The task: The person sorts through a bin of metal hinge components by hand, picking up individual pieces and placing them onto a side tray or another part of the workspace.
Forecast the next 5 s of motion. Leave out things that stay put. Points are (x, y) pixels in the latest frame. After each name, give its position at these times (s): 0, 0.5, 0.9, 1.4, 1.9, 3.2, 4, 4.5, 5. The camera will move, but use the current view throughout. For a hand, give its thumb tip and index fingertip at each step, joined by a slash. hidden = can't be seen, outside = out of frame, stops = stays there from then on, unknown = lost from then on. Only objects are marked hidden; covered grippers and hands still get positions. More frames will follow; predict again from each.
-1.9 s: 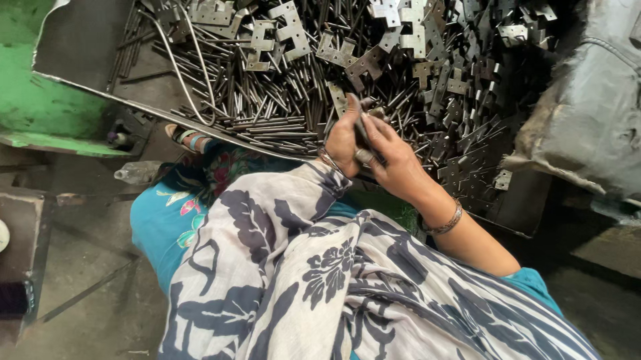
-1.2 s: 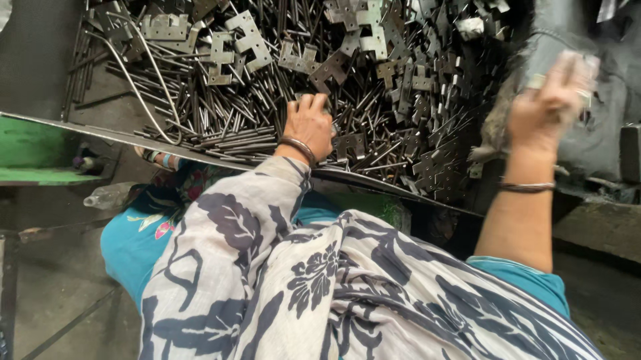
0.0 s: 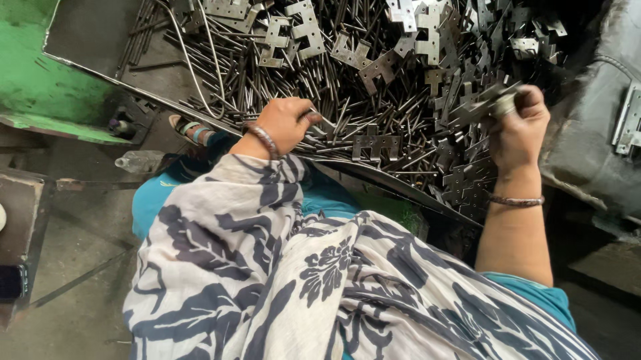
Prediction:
notched steel hinge leaf: (319, 122) (210, 97) (295, 119) (409, 95) (621, 85) hidden hidden hidden hidden
notched steel hinge leaf: (486, 103) (353, 140) (380, 80) (415, 101) (618, 90) hidden hidden hidden hidden
notched steel hinge leaf: (377, 146) (377, 146) (377, 146) (377, 146) (377, 146) (377, 146) (381, 144) (383, 142) (320, 73)
steel hinge: hidden hidden hidden hidden hidden (444, 134) (375, 118) (640, 80) (632, 112)
left hand: (317, 118)/(305, 118) (227, 105)/(214, 78) (284, 85)/(300, 83) (349, 116)/(339, 106) (342, 133)/(325, 120) (343, 126)/(337, 113) (357, 89)/(382, 103) (369, 149)/(364, 131) (319, 92)/(314, 76)
right hand: (502, 99)/(503, 94) (365, 141)/(348, 116) (369, 101)/(376, 73) (426, 108)/(423, 88) (579, 106)/(602, 80) (469, 123)/(469, 121) (380, 140)/(377, 91) outside (459, 109)/(458, 68)

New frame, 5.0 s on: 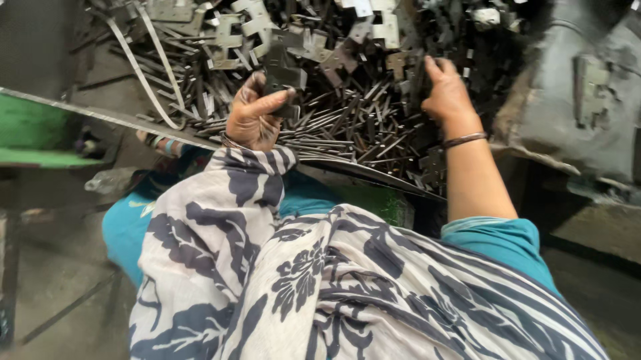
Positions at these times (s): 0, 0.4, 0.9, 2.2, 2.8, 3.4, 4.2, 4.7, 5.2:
notched steel hinge leaf: (282, 78) (302, 108) (237, 74) (593, 105) (593, 105) hidden hidden hidden hidden
notched steel hinge leaf: (421, 80) (423, 90) (435, 100) (599, 107) (599, 107) hidden hidden hidden hidden
notched steel hinge leaf: (339, 62) (339, 62) (339, 62) (335, 74) (293, 69) (240, 85) (625, 61) (599, 96) (599, 96)
notched steel hinge leaf: hidden hidden hidden hidden (421, 87) (397, 100) (628, 63) (607, 99) (607, 99)
notched steel hinge leaf: (311, 46) (311, 46) (311, 46) (311, 46) (311, 46) (311, 46) (311, 49) (332, 91) (252, 46)
notched steel hinge leaf: hidden hidden hidden hidden hidden hidden hidden (413, 90) (406, 105)
left hand: (286, 96)/(279, 79) (312, 115)/(292, 112) (257, 69)/(263, 67) (324, 99)/(324, 88) (298, 77)/(283, 60) (230, 62)/(250, 62) (309, 90)/(328, 60) (320, 95)/(321, 91) (288, 71)/(287, 22)
right hand: (433, 99)/(429, 57) (431, 104)/(442, 66) (439, 93)/(448, 74) (423, 73)/(445, 75) (432, 90)/(439, 84) (400, 105)/(400, 86) (589, 97)/(617, 70) (405, 115)/(410, 71) (409, 127)/(403, 104)

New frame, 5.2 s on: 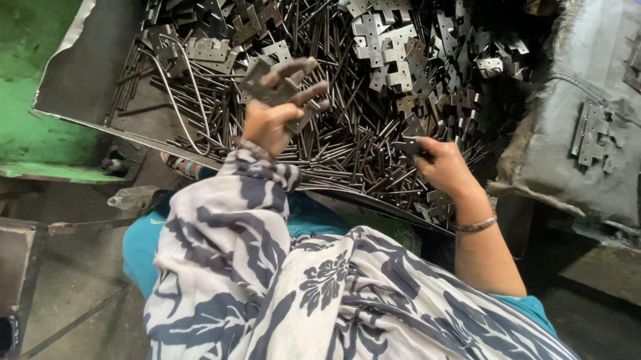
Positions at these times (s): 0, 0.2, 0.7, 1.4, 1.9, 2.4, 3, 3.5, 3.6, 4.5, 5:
notched steel hinge leaf: (278, 95) (335, 92) (329, 121) (420, 144) (609, 119) (619, 110) (595, 170) (595, 170) (595, 170) hidden hidden
notched steel hinge leaf: (411, 143) (414, 144) (446, 141) (427, 147) (616, 122) (624, 114) (600, 172) (600, 172) (600, 172) hidden hidden
notched steel hinge leaf: (258, 86) (258, 86) (258, 86) hidden hidden hidden (249, 133) (237, 139) (248, 145) (314, 167) (421, 154)
notched steel hinge leaf: hidden hidden hidden hidden hidden hidden hidden hidden hidden (379, 164) (423, 156)
left hand: (305, 110)/(306, 68) (332, 102)/(335, 83) (339, 135)/(346, 120) (302, 98)/(289, 90) (280, 126)/(267, 103) (292, 148)/(280, 114) (246, 154)/(238, 140) (246, 160)/(241, 144) (249, 154)/(244, 143) (300, 127)/(322, 124) (334, 126)/(327, 113)
right hand: (415, 160)/(410, 138) (418, 161)/(415, 139) (441, 144)/(446, 126) (416, 153)/(413, 126) (564, 153)/(587, 111) (577, 131)/(594, 100) (417, 135)/(417, 122) (376, 120)/(368, 78) (369, 118)/(362, 85) (376, 175)/(377, 150) (423, 159)/(414, 137)

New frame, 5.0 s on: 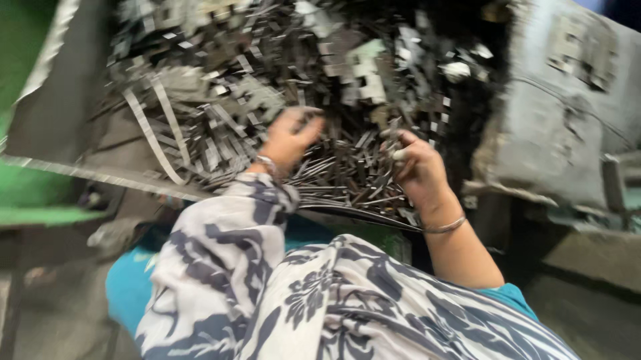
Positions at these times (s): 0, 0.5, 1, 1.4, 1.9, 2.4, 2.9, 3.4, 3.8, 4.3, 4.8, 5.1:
notched steel hinge leaf: (395, 145) (566, 115) (570, 132) stops
notched steel hinge leaf: (397, 147) (570, 116) (577, 133) stops
notched steel hinge leaf: hidden hidden hidden (344, 124) (352, 122) (364, 126) (594, 111) (591, 133) (591, 133) (591, 133) hidden hidden
notched steel hinge leaf: hidden hidden (370, 58) (404, 143) (437, 139) (380, 129) (599, 113) (597, 135) (597, 135) (597, 135) hidden hidden
notched steel hinge leaf: (258, 95) (258, 95) (258, 95) (258, 95) (258, 95) (258, 95) (258, 95) (261, 84) (227, 84) (224, 133) (340, 158) (452, 109)
notched steel hinge leaf: hidden hidden hidden hidden hidden hidden (352, 130) (354, 134) (442, 100) (349, 162) (351, 159) (451, 113)
left hand: (316, 127)/(309, 115) (266, 118)/(251, 97) (287, 111)/(290, 105) (338, 133)/(344, 120) (361, 139)/(367, 137) (376, 131)/(380, 126) (288, 101)/(290, 81) (272, 99)/(272, 93) (233, 93)/(220, 72) (235, 112)/(235, 96) (347, 132)/(353, 142) (273, 108)/(261, 102)
right hand: (404, 153)/(394, 132) (557, 129)/(582, 106) (388, 101)/(369, 73) (429, 145)/(418, 129) (450, 126)/(452, 110) (392, 143)/(393, 113) (604, 124)/(626, 96) (352, 156)/(347, 129) (440, 114)/(443, 101) (362, 179)/(339, 165) (351, 173)/(350, 151) (455, 133)/(455, 112)

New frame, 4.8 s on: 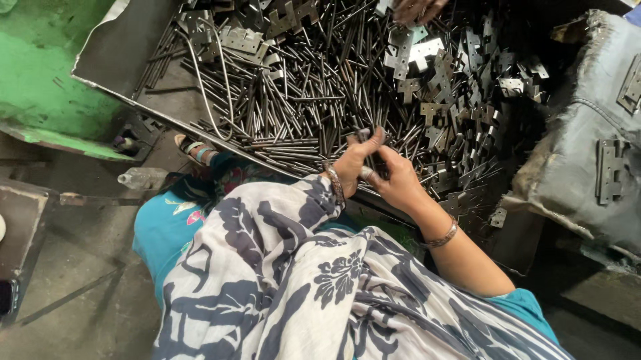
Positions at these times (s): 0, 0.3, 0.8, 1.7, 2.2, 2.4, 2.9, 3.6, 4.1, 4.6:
U-shaped metal rod tool: (212, 80) (212, 80) (212, 80) (212, 80) (212, 80) (212, 80) (212, 80) (212, 80) (348, 100) (370, 63)
notched steel hinge leaf: (369, 150) (490, 114) (612, 153) (633, 164) (633, 164) (633, 164) hidden hidden hidden hidden
notched steel hinge leaf: (375, 155) (484, 121) (612, 157) (638, 167) (638, 167) (638, 167) hidden hidden hidden hidden
notched steel hinge leaf: hidden hidden hidden (364, 121) (341, 90) (355, 146) (556, 121) hidden hidden hidden
notched steel hinge leaf: hidden hidden hidden (450, 103) (443, 143) (415, 139) (562, 127) hidden hidden hidden
left hand: (375, 127)/(378, 139) (303, 96)/(291, 88) (257, 94)/(252, 87) (352, 113)/(360, 106) (356, 94)/(362, 99) (363, 122)/(375, 124) (362, 140)/(376, 132) (293, 142)/(307, 139) (306, 174)/(315, 170) (328, 157)/(335, 155)
right hand: (372, 169)/(375, 147) (484, 142)/(487, 121) (627, 159)/(640, 147) (451, 109)/(456, 99) (451, 154)/(449, 133) (415, 153)/(423, 133) (567, 134)/(579, 116) (567, 222)/(577, 206) (372, 130)/(377, 119) (387, 93)/(390, 75)

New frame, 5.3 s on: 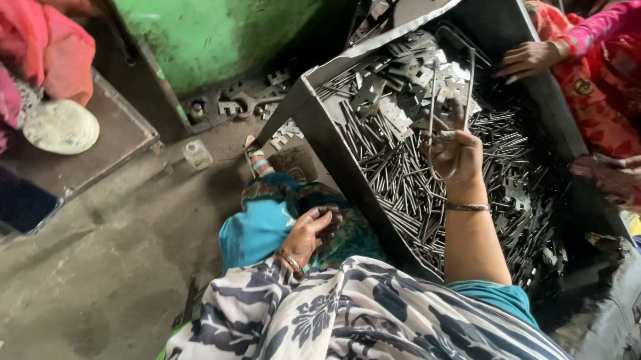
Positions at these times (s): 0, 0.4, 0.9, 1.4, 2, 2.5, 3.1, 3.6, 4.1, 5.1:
U-shaped metal rod tool: (449, 115) (446, 63) (442, 55) (438, 129) (408, 92) (381, 119) (476, 248) (394, 124) (383, 111) (541, 215)
left hand: (329, 213)/(336, 211) (323, 213)/(331, 212) (328, 214)/(335, 220) (320, 213)/(327, 211) (321, 212)/(328, 211) (315, 207)/(322, 208) (309, 209)/(317, 208) (307, 207)/(314, 206) (302, 205)/(311, 204) (307, 208)/(315, 207)
right hand: (452, 132)/(453, 100) (430, 86)/(435, 83) (422, 91)/(449, 73) (453, 177)/(465, 136) (393, 115)/(418, 97) (414, 152)/(405, 121) (483, 272)/(494, 232) (400, 163)/(420, 120) (411, 151)/(413, 110) (488, 248)/(524, 225)

